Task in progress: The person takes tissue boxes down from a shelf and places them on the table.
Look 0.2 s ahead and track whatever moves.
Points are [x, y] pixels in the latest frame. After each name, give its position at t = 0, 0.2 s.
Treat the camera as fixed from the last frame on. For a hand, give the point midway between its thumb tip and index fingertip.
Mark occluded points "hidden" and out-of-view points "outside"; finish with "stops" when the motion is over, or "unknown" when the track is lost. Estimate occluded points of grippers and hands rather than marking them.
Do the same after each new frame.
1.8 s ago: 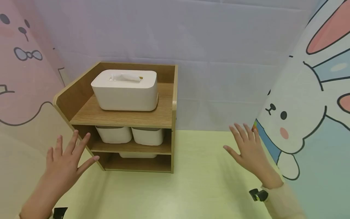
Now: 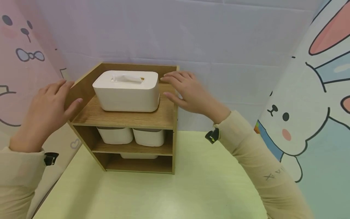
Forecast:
right hand: [162, 87] [153, 86]

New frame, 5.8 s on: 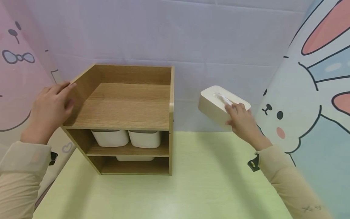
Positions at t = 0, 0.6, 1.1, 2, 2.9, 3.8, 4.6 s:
white tissue box: [222, 106] [236, 130] [244, 140] [247, 144] stops
right hand: [226, 115] [236, 137] [243, 146] [245, 152] [245, 152] [230, 138] [203, 139]

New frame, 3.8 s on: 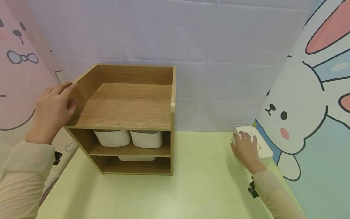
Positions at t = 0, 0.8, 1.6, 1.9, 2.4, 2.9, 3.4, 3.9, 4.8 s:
right hand: [233, 139] [204, 140] [178, 157] [168, 161] [148, 156] [143, 144] [143, 137] [145, 133] [145, 134]

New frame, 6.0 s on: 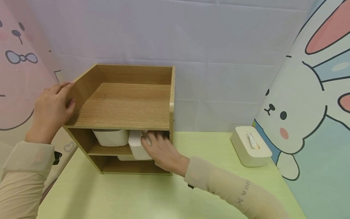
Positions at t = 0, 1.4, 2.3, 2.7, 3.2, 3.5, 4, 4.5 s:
white tissue box: [142, 145] [145, 158] [160, 171] [171, 177] [184, 182] [193, 181] [202, 168] [210, 158]
right hand: [150, 145] [161, 169] [181, 184] [192, 189] [205, 199] [213, 197] [217, 182] [217, 172]

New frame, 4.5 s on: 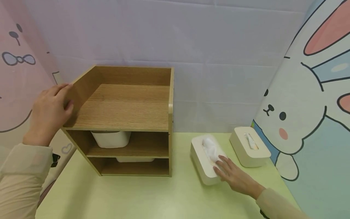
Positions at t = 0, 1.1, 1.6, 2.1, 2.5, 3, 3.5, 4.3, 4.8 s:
white tissue box: [209, 159] [218, 149] [220, 146] stops
right hand: [217, 173] [220, 160] [222, 156] [222, 156] [220, 153] [209, 154] [192, 162] [159, 178] [139, 166]

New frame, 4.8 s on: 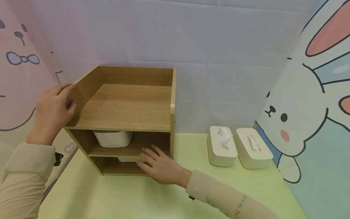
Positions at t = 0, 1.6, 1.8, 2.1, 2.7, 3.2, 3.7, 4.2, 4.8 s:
white tissue box: [113, 139] [110, 135] [110, 136] [111, 136] [110, 137] [111, 138] [113, 139] [117, 141] [121, 144]
right hand: [140, 165] [118, 128] [119, 129] [113, 133] [112, 134] [116, 134] [120, 138] [122, 138] [128, 144]

